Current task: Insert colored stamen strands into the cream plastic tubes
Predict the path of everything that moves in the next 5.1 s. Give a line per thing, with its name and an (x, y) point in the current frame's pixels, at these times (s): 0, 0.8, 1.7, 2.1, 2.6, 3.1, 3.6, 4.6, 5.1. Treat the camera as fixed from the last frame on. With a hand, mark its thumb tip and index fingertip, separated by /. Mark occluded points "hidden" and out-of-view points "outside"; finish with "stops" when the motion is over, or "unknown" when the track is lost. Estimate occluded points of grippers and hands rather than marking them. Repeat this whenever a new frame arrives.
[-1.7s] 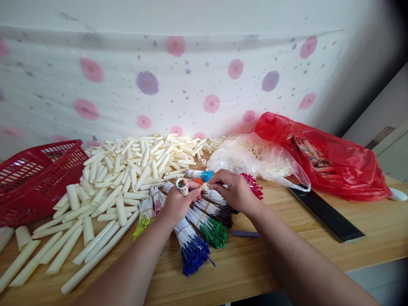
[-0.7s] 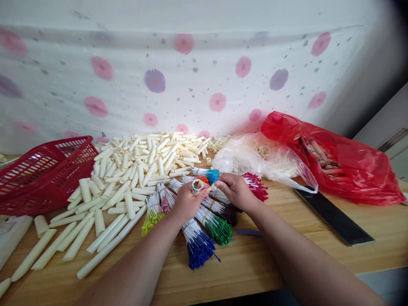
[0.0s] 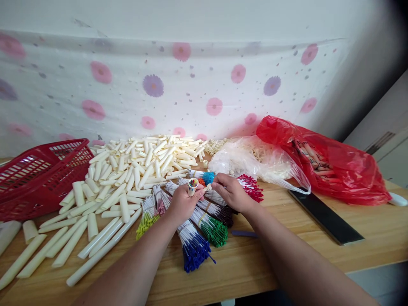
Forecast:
cream slotted tube filled with colored stamens: (193, 185) (196, 186) (197, 189) (195, 190) (199, 198) (201, 201) (202, 196) (210, 189) (206, 193)
small cream plug with stem: (209, 187) (210, 188) (211, 188) (212, 182) (224, 202) (212, 202) (210, 191) (216, 179) (211, 177)
left hand: (204, 190)/(204, 197) (205, 192)/(205, 198) (208, 193)/(204, 204) (205, 188)/(206, 192) (208, 195)/(209, 196) (208, 196)/(210, 199) (212, 198)/(209, 202) (216, 195)/(215, 206) (208, 189)/(211, 204)
right hand: (212, 184)/(218, 192) (212, 182)/(217, 191) (213, 184)/(216, 190) (215, 183)/(213, 178) (220, 213)/(219, 195) (209, 213)/(207, 198) (214, 192)/(207, 185) (211, 189)/(211, 176) (217, 179)/(211, 170)

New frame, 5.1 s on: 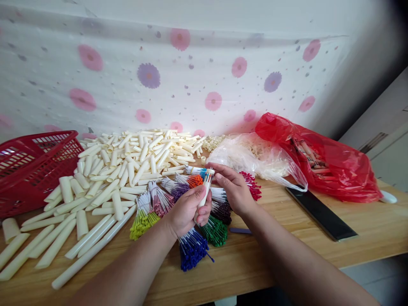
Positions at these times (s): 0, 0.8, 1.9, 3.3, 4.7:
cream slotted plastic tube: hidden hidden hidden (175, 172) (219, 196)
left hand: (208, 186)/(210, 201) (206, 184)/(211, 200) (204, 187)/(203, 195) (183, 172)/(185, 171) (213, 201)/(207, 203)

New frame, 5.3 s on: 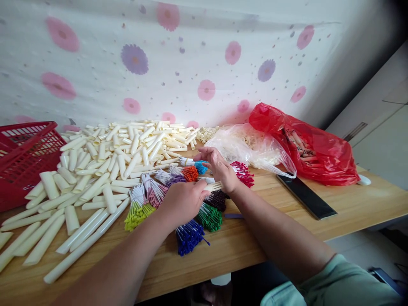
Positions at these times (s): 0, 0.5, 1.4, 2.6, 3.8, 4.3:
cream slotted plastic tube: (214, 187) (208, 177) (214, 187) hidden hidden hidden
left hand: (208, 191)/(201, 193) (205, 182)/(200, 190) (216, 187)/(213, 200) (203, 175)/(204, 188) (200, 177)/(199, 187) (197, 180)/(195, 185)
right hand: (214, 154)/(200, 152) (214, 149)/(209, 158) (211, 164)/(195, 152) (199, 176)/(203, 177) (196, 172)/(199, 172) (200, 178)/(205, 178)

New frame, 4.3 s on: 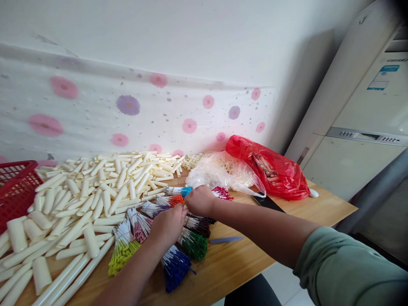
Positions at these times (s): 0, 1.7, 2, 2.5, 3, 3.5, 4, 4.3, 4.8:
cream slotted plastic tube: hidden (179, 198) (174, 202) (165, 197) (167, 198) (170, 200) stops
small cream plastic cap piece: hidden hidden (230, 158) (173, 199) (177, 201) (183, 204) stops
left hand: (184, 209)/(182, 215) (180, 203)/(177, 213) (183, 203)/(182, 205) (179, 199)/(177, 197) (179, 200)/(180, 194) (184, 205)/(182, 203) (186, 206)/(184, 205) (184, 205)/(183, 205) (186, 204)/(185, 201)

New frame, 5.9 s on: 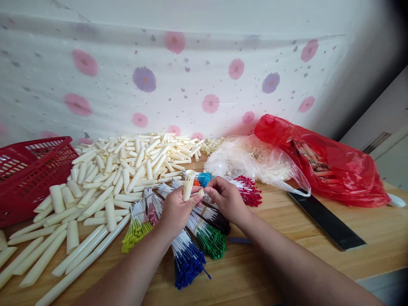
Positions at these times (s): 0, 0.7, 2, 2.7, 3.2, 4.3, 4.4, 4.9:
cream slotted plastic tube: (188, 185) (185, 184) (187, 186) (186, 185) (187, 184) (186, 184) (190, 186) (197, 190)
left hand: (205, 194)/(202, 189) (203, 192)/(201, 190) (205, 193)/(202, 190) (204, 193)/(202, 191) (203, 193)/(200, 191) (201, 192)/(201, 191) (201, 193)/(201, 194) (200, 194)/(202, 197)
right hand: (204, 188)/(208, 194) (204, 190)/(207, 200) (204, 188)/(207, 197) (203, 188)/(206, 197) (203, 189)/(206, 203) (203, 193)/(206, 202) (204, 190)/(209, 201) (204, 192)/(210, 202)

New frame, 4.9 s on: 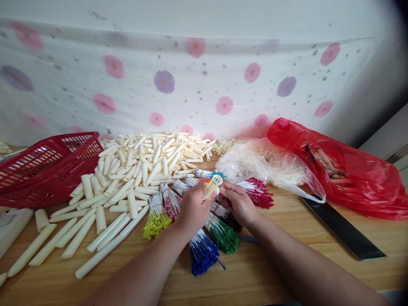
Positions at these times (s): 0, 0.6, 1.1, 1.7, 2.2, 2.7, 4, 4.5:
cream slotted plastic tube: (212, 187) (214, 188) (186, 168) (134, 219) (159, 234) (195, 193) (200, 208) (202, 210)
small cream plastic cap piece: (217, 190) hidden hidden hidden hidden hidden (208, 202) (208, 202)
yellow-tipped stamen strand: hidden hidden hidden hidden hidden hidden (249, 225) (227, 210)
left hand: (216, 191)/(217, 194) (227, 203)/(223, 210) (197, 174)/(197, 179) (139, 227)/(146, 220) (154, 239)/(160, 225) (203, 204)/(201, 206) (209, 205)/(213, 204) (208, 205)/(213, 204)
right hand: (219, 189)/(224, 199) (226, 200)/(231, 208) (202, 184)/(200, 193) (156, 217)/(164, 211) (175, 222)/(179, 222) (209, 195)/(208, 194) (258, 254)/(253, 241) (238, 222)/(230, 224)

